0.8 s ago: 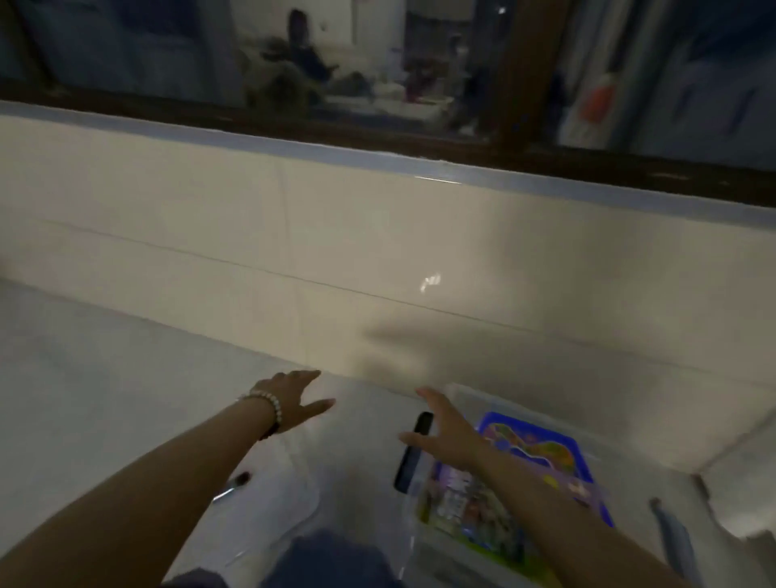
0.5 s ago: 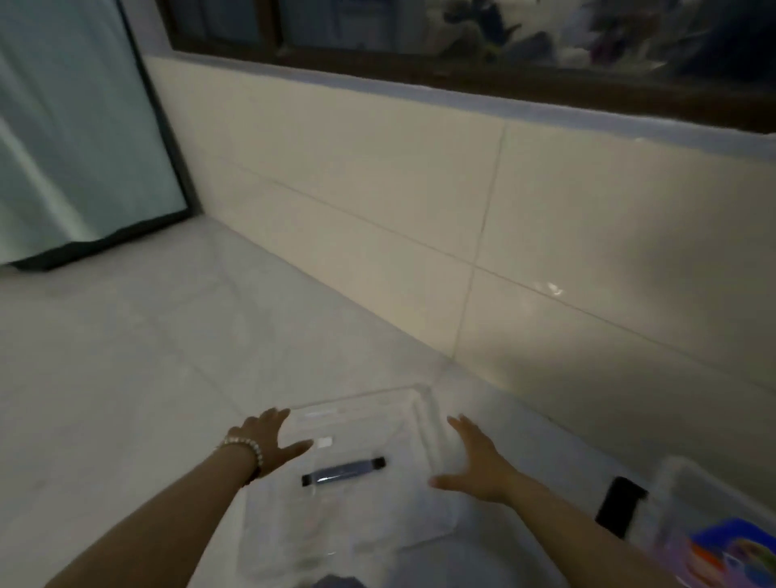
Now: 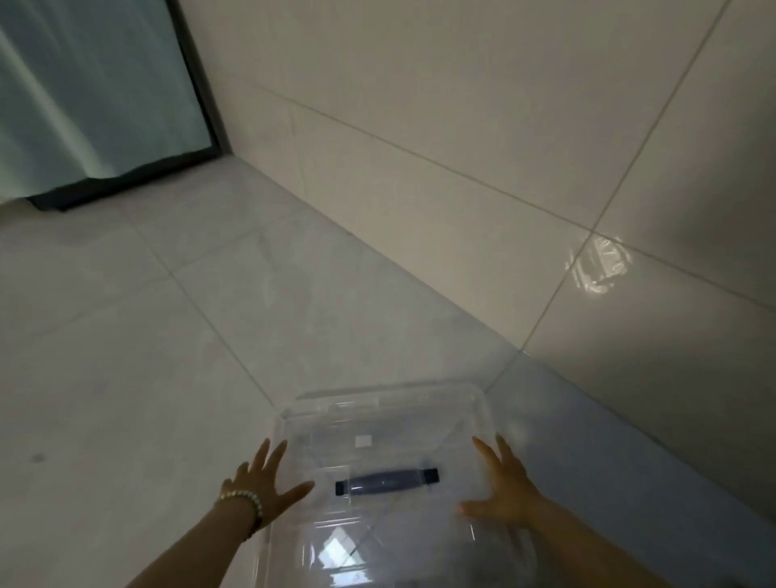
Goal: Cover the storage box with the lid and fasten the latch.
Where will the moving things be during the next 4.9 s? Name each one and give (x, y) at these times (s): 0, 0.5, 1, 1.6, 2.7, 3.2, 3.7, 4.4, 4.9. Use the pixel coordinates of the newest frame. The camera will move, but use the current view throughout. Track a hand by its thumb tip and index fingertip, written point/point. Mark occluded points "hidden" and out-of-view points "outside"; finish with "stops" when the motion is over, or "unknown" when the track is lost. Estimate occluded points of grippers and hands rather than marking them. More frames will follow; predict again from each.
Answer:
clear plastic lid with dark handle: (388, 491) (397, 488) (530, 361) hidden outside outside outside outside outside
left hand: (314, 479)/(281, 436) (341, 463)/(289, 425) (367, 264)/(258, 251) unknown
right hand: (458, 509)/(475, 431) (452, 474)/(486, 419) outside unknown

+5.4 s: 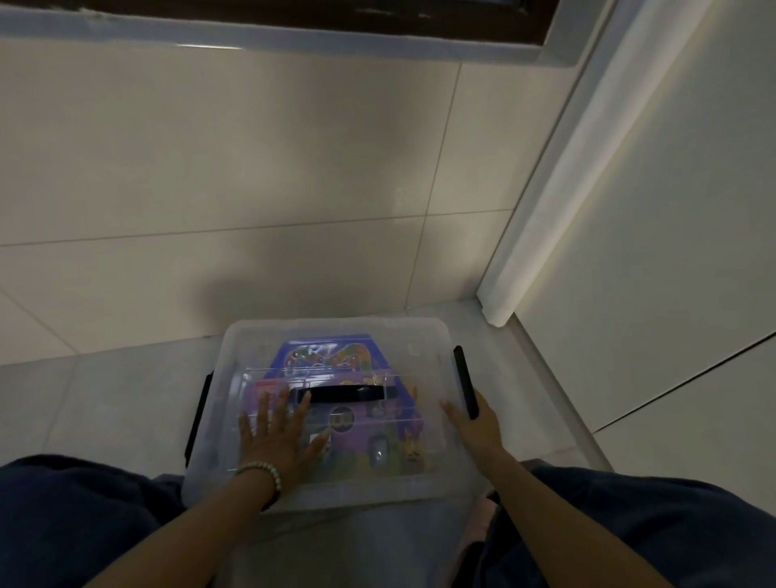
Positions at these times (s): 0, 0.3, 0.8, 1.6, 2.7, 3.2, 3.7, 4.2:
clear plastic lid with dark handle: (338, 405) (337, 406) (345, 405) (340, 406) (383, 345) (452, 280) (460, 299) (461, 289)
clear storage box of toys with black latches: (338, 419) (338, 419) (338, 419) (338, 419) (379, 356) (455, 280) (464, 299) (465, 293)
left hand: (324, 433)/(293, 386) (321, 433)/(293, 383) (221, 432)/(179, 436) (216, 421)/(200, 403) (291, 295)/(283, 332) (393, 262)/(370, 267) (407, 269)/(365, 279) (435, 340)/(392, 291)
right hand: (440, 401)/(457, 387) (441, 397)/(462, 377) (291, 440)/(313, 394) (292, 440)/(315, 396) (472, 320)/(479, 334) (511, 244)/(519, 257) (514, 268)/(524, 259) (462, 346)/(469, 296)

